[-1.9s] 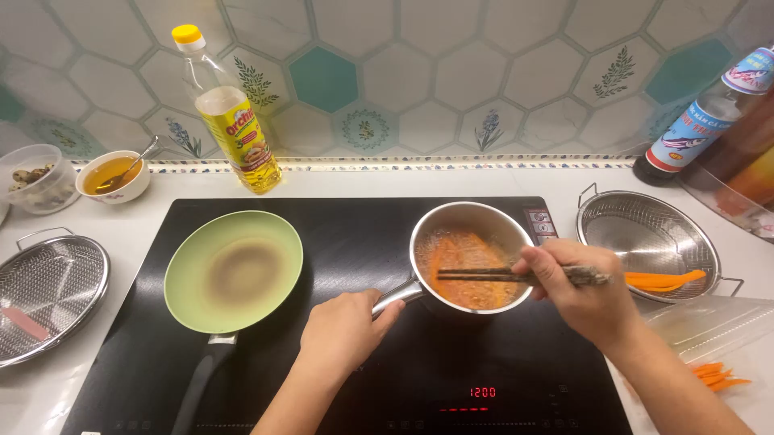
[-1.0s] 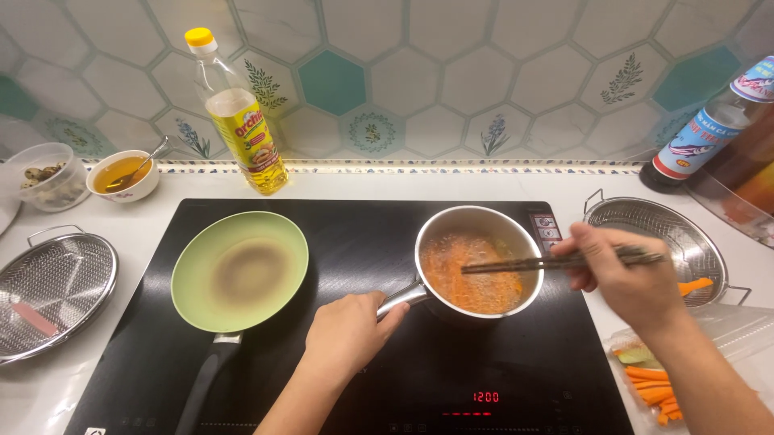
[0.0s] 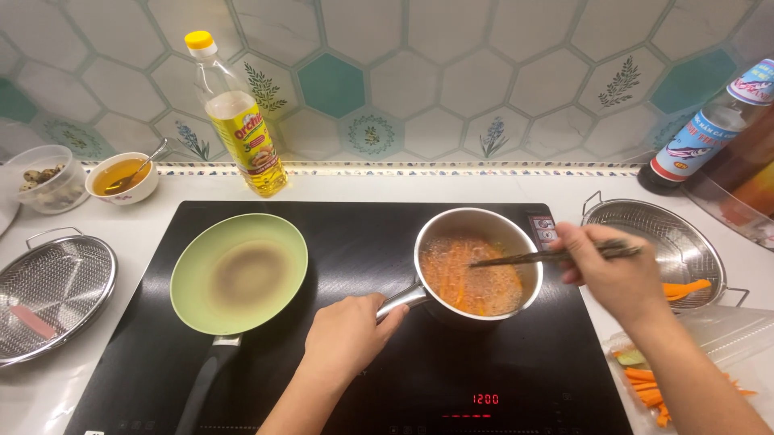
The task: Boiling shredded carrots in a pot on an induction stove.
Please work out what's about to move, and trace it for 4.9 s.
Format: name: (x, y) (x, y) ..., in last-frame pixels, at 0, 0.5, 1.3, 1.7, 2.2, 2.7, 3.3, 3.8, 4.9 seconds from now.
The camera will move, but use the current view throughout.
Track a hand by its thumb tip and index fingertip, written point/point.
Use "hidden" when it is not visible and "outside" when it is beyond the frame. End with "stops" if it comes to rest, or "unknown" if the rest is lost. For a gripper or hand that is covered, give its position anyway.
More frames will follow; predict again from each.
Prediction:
dark wooden chopsticks: (551, 256) (549, 249) (564, 242) (570, 244) (567, 254) (567, 260) (567, 265) (558, 262) (557, 257)
left hand: (401, 309)/(374, 328) (398, 310)/(377, 326) (398, 310)/(375, 326) (403, 313)/(380, 309) (443, 238)/(435, 233) (437, 239)/(423, 235) (434, 242)/(434, 239) (427, 245)/(425, 243) (401, 315)/(390, 305)
right hand: (564, 231)/(555, 247) (579, 215)/(559, 240) (618, 204)/(581, 236) (634, 205)/(592, 237) (620, 218)/(582, 252) (606, 233)/(574, 261) (599, 243)/(572, 272) (581, 238)/(561, 262) (572, 240)/(560, 242)

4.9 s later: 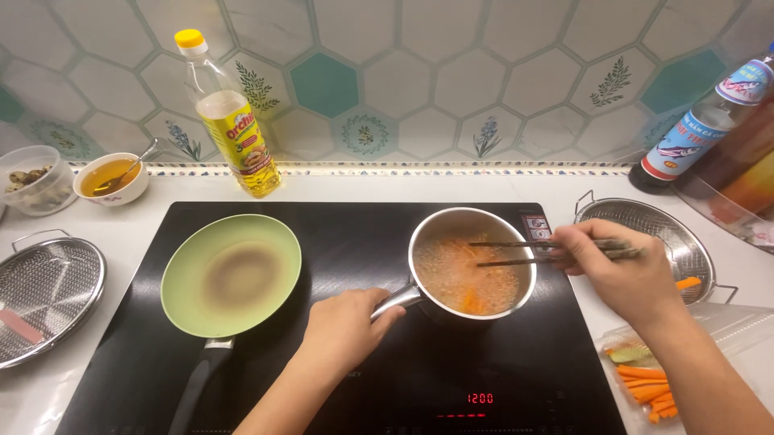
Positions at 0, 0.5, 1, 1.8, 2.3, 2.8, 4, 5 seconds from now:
dark wooden chopsticks: (550, 254) (536, 269) (554, 262) (548, 267) (544, 271) (540, 269) (541, 280) (510, 293)
right hand: (565, 237)/(553, 239) (553, 241)/(536, 254) (563, 236)/(557, 246) (565, 241)/(551, 253) (562, 244)/(539, 246) (567, 229)/(543, 266) (547, 275)/(539, 274) (519, 280)/(510, 283)

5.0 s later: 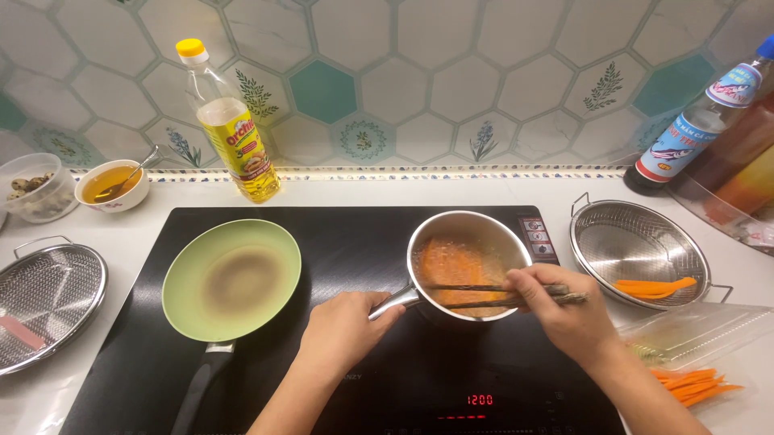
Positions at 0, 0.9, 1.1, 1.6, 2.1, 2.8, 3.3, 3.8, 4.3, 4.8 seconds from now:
dark wooden chopsticks: (508, 295) (525, 288) (531, 283) (536, 276) (514, 278) (518, 282) (540, 278) (574, 242) (547, 249) (548, 252)
right hand: (516, 282)/(508, 286) (539, 270)/(527, 277) (541, 266)/(531, 274) (542, 255)/(532, 268) (525, 261)/(515, 272) (533, 258)/(518, 275) (538, 253)/(534, 276) (584, 205)/(566, 238) (550, 216)/(537, 246) (563, 216)/(546, 250)

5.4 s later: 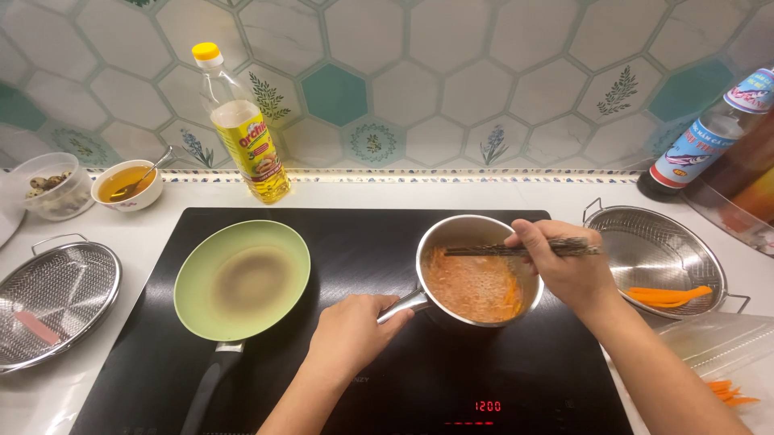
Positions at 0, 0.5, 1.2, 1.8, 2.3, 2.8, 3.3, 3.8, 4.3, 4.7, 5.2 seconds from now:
dark wooden chopsticks: (522, 250) (515, 250) (554, 260) (550, 288) (553, 289) (555, 290) (556, 291) (552, 284) (521, 276) (555, 274) (558, 294)
stainless steel saucepan: (480, 271) (480, 270) (482, 271) (482, 271) (482, 271) (482, 271) (482, 271) (482, 271) (479, 271) (486, 276) (510, 280)
boiled shredded carrots: (473, 284) (474, 285) (474, 288) (481, 288) (481, 288) (481, 288) (481, 288) (481, 288) (476, 281) (473, 285) (491, 290)
left hand: (404, 316)/(393, 306) (405, 317)/(391, 306) (421, 280)/(412, 275) (428, 269)/(421, 276) (435, 269)/(427, 276) (438, 267)/(432, 276) (439, 268)/(430, 273) (444, 273)/(424, 255) (405, 306)/(393, 311) (411, 298)/(391, 321) (424, 300)/(396, 320)
right hand: (516, 229)/(510, 246) (507, 233)/(505, 249) (576, 227)/(556, 253) (544, 271)/(535, 292) (545, 274)/(535, 291) (542, 275)/(537, 294) (546, 274)/(537, 294) (543, 266)/(539, 284) (517, 265)/(511, 268) (548, 254)/(539, 258) (548, 279)/(539, 279)

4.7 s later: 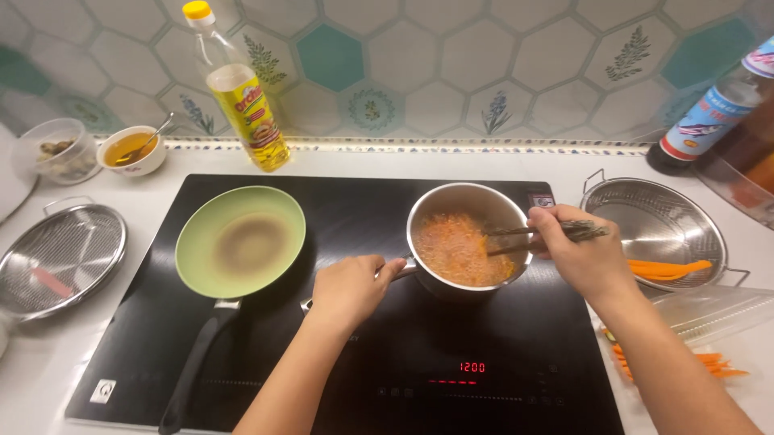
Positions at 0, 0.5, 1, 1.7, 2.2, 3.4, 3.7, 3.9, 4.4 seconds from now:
dark wooden chopsticks: (544, 238) (546, 258) (560, 248) (555, 240) (555, 239) (536, 248) (544, 256) (539, 241) (564, 235)
stainless steel saucepan: (469, 237) (494, 241) (486, 238) (479, 240) stops
boiled shredded carrots: (461, 249) (479, 254) (472, 252) (472, 255) (460, 246) (459, 252) (465, 253) stops
right hand: (537, 217)/(529, 222) (537, 243)/(528, 244) (578, 219)/(560, 222) (589, 194)/(555, 235) (608, 198)/(566, 230) (540, 230)/(524, 241) (542, 234)/(529, 251) (540, 219)/(526, 230) (565, 218)/(553, 228)

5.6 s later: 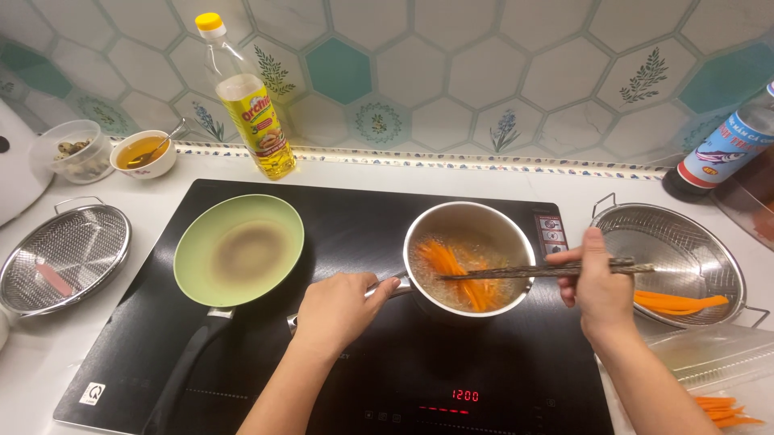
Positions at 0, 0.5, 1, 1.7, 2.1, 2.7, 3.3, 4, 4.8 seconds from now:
dark wooden chopsticks: (548, 271) (558, 269) (529, 290) (552, 274) (553, 273) (550, 271) (553, 272) (592, 263) (545, 277)
right hand: (596, 229)/(554, 262) (591, 233)/(560, 262) (527, 277)/(516, 285) (551, 253)/(540, 261) (554, 265)/(546, 263) (557, 239)/(538, 246) (598, 226)/(552, 259) (611, 222)/(591, 256) (538, 267)/(531, 275)

